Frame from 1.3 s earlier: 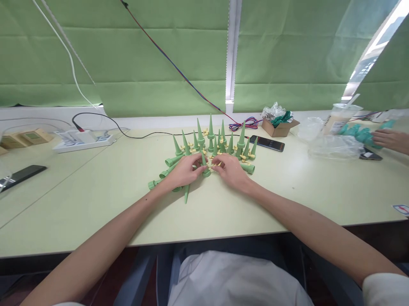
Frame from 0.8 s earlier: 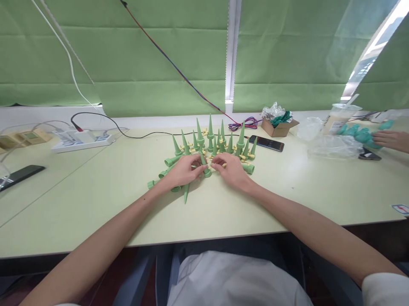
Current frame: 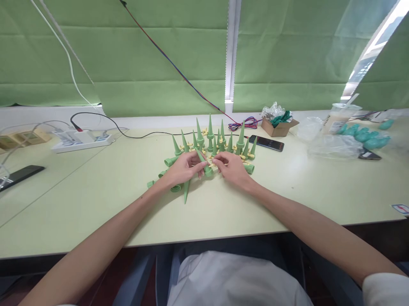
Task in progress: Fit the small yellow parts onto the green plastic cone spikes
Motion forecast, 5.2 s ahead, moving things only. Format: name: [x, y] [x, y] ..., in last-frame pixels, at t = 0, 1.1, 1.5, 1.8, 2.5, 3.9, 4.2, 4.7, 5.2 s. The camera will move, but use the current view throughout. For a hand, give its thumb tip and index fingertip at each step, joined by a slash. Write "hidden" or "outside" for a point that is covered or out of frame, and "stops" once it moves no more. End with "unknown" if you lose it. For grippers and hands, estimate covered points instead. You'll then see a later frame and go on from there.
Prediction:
green plastic cone spike: [205, 166] [203, 163] [205, 166] [205, 166] [205, 164] [207, 158] [207, 159] [209, 163] [210, 157]
left hand: [210, 164]/[208, 165] [208, 158]/[206, 158] [210, 163]/[210, 162] [211, 163]/[210, 162] [208, 162]/[208, 159] [200, 147]/[208, 175] [202, 147]/[210, 175] [209, 155]/[213, 167] [213, 167]/[208, 170]
right hand: [214, 160]/[214, 165] [210, 162]/[212, 169] [212, 161]/[218, 172] [212, 159]/[219, 172] [212, 162]/[218, 172] [215, 156]/[215, 162] [216, 156]/[215, 162] [216, 155]/[218, 163] [218, 155]/[220, 162]

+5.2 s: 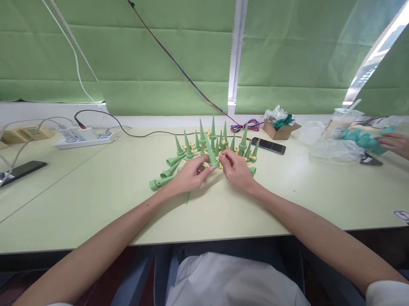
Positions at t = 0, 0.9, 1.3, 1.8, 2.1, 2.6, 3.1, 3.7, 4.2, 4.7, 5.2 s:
green plastic cone spike: [212, 157] [213, 155] [212, 161] [214, 166] [213, 161] [208, 163] [211, 162] [213, 158] [213, 164] [213, 164] [214, 157]
left hand: [216, 168]/[210, 170] [211, 158]/[209, 157] [215, 159]/[209, 172] [219, 169]/[210, 173] [218, 167]/[209, 167] [210, 151]/[211, 171] [219, 168]/[211, 172] [216, 164]/[209, 161] [216, 160]/[212, 173] [218, 168]/[207, 172] [213, 156]/[211, 170]

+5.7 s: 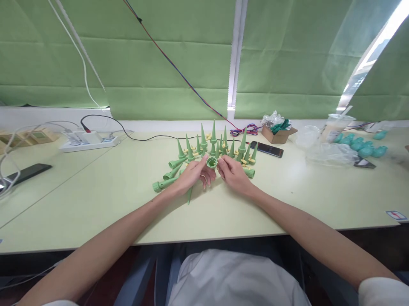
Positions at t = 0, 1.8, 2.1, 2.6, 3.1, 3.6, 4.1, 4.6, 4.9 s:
left hand: [212, 155]/[214, 179] [214, 161]/[211, 168] [216, 158]/[212, 174] [217, 163]/[212, 174] [217, 167]/[212, 174] [217, 170]/[215, 170] [211, 155]/[213, 171] [213, 159]/[218, 173] [220, 170]/[217, 174]

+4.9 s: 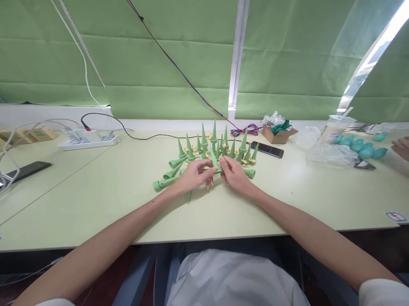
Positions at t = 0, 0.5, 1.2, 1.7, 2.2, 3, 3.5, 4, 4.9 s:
left hand: [221, 169]/[217, 173] [218, 170]/[213, 169] [214, 161]/[213, 164] [215, 159]/[217, 172] [220, 167]/[213, 173] [218, 170]/[215, 163] [215, 157]/[213, 170] [217, 163]/[217, 169] [217, 171]/[221, 169]
right hand: [220, 159]/[226, 170] [219, 159]/[226, 175] [220, 157]/[225, 171] [218, 160]/[222, 173] [221, 158]/[225, 177] [221, 157]/[226, 181] [221, 156]/[224, 172] [219, 160]/[223, 173] [220, 158]/[229, 180]

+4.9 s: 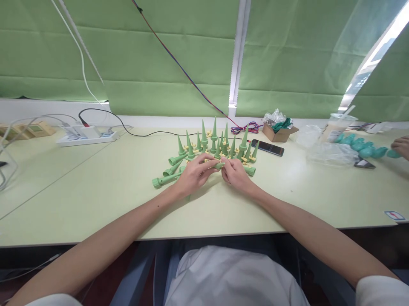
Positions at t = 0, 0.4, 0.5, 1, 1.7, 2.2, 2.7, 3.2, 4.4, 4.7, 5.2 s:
small yellow valve: [222, 161] [223, 161] [223, 161] [221, 165] [219, 166] hidden hidden hidden [216, 170] stops
left hand: [216, 169]/[221, 166] [218, 169]/[222, 167] [219, 170]/[221, 168] [221, 169]/[216, 174] [221, 169]/[215, 173] [221, 171]/[214, 175] [222, 169]/[216, 174] [217, 158]/[216, 159] [217, 160]/[217, 171] stops
right hand: [220, 156]/[229, 178] [220, 156]/[228, 176] [221, 157]/[228, 176] [220, 158]/[227, 174] [219, 163]/[225, 174] [219, 161]/[225, 173] [219, 161]/[225, 173] [215, 160]/[225, 170] [213, 171]/[222, 175] stops

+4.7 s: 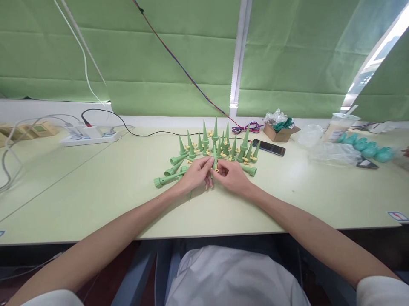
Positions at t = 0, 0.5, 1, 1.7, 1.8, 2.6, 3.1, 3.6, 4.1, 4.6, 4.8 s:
left hand: [219, 159]/[217, 170] [221, 161]/[216, 170] [217, 160]/[210, 164] [215, 161]/[211, 164] [214, 159]/[211, 160] [214, 160]/[211, 152] [211, 156]/[207, 148] [210, 155]/[207, 151] [211, 155]/[210, 161] [213, 155]/[211, 162] [213, 156]/[210, 164]
right hand: [213, 171]/[225, 174] [212, 171]/[225, 175] [218, 158]/[225, 169] [223, 164]/[217, 158] [222, 166]/[216, 158] [221, 166]/[215, 161] [220, 169]/[215, 165] [221, 162]/[217, 160] [220, 158]/[214, 156] stops

